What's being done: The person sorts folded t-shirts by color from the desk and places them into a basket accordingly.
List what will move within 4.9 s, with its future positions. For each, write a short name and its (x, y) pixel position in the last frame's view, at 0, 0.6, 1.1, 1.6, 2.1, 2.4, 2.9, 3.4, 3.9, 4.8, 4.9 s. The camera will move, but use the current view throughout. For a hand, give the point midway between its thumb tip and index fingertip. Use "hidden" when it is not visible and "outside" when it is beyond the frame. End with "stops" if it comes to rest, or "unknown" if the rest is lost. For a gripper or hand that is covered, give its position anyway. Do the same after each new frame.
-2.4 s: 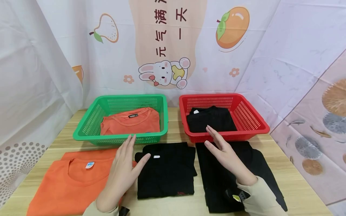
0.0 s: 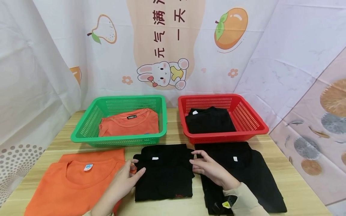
folded black t-shirt with red logo: (164, 172) (164, 172) (166, 172) (168, 171) (170, 169) (171, 168) (177, 158) (183, 145) (188, 137) (198, 130) (198, 128)
left hand: (140, 167) (146, 168) (152, 166) (156, 168) (156, 165) (156, 165) (160, 154) (166, 143) (170, 133) (175, 126) (176, 126)
right hand: (191, 157) (187, 160) (184, 161) (181, 165) (186, 163) (188, 162) (194, 151) (202, 140) (209, 129) (218, 118) (218, 117)

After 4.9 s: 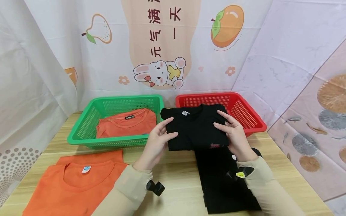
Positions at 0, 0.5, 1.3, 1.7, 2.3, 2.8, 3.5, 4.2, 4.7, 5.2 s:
folded black t-shirt with red logo: (196, 128) (199, 122) (206, 116) (209, 115) (210, 113) (210, 112) (210, 113) (209, 119) stops
left hand: (173, 125) (178, 122) (187, 117) (190, 115) (190, 112) (192, 111) (193, 109) (190, 111) (190, 112) (191, 114)
right hand: (216, 116) (217, 110) (223, 105) (225, 103) (226, 102) (228, 101) (228, 100) (226, 105) (229, 105) (232, 105)

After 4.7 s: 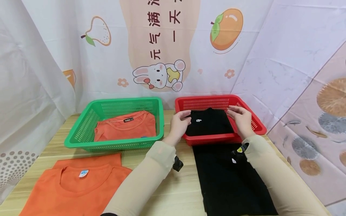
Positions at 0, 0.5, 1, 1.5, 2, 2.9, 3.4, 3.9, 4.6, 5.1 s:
left hand: (189, 114) (190, 117) (189, 126) (191, 137) (190, 145) (193, 158) (198, 164) (199, 165) (215, 181) (216, 183)
right hand: (228, 108) (232, 107) (234, 115) (240, 126) (247, 136) (253, 147) (260, 153) (256, 160) (248, 166) (251, 169)

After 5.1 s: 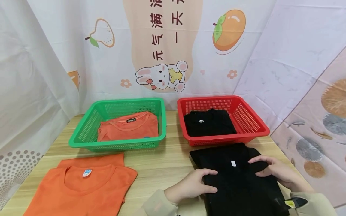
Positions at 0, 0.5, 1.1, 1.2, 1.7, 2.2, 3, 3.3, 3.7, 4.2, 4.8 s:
larger plain black folded t-shirt: (241, 181) (241, 177) (243, 178) (243, 178) (242, 172) (235, 160) (226, 143) (226, 138) (223, 128) (223, 119) (220, 112)
left hand: (218, 184) (218, 180) (218, 182) (218, 183) (220, 177) (208, 157) (199, 139) (197, 133) (195, 123) (194, 114) (191, 108)
right hand: (253, 170) (257, 163) (260, 162) (261, 162) (264, 158) (258, 148) (252, 130) (252, 125) (247, 116) (247, 105) (241, 96)

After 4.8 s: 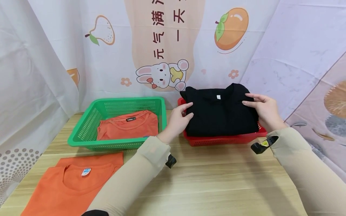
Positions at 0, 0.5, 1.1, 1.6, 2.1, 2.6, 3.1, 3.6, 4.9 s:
larger plain black folded t-shirt: (221, 112) (219, 113) (219, 115) (221, 114) (221, 115) (216, 122) stops
left hand: (192, 107) (192, 109) (193, 111) (195, 111) (195, 112) (189, 113) (190, 115) (190, 119) (185, 139)
right hand: (243, 96) (238, 98) (238, 100) (240, 99) (241, 101) (247, 108) (239, 107) (228, 110) (205, 133)

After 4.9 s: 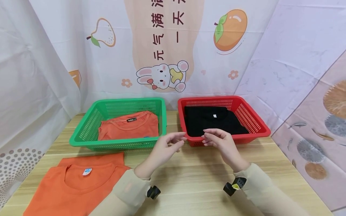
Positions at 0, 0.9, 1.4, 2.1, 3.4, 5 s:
left hand: (184, 139) (173, 149) (160, 153) (141, 157) (92, 158) (55, 169)
right hand: (204, 133) (191, 144) (182, 150) (163, 158) (150, 164) (140, 170)

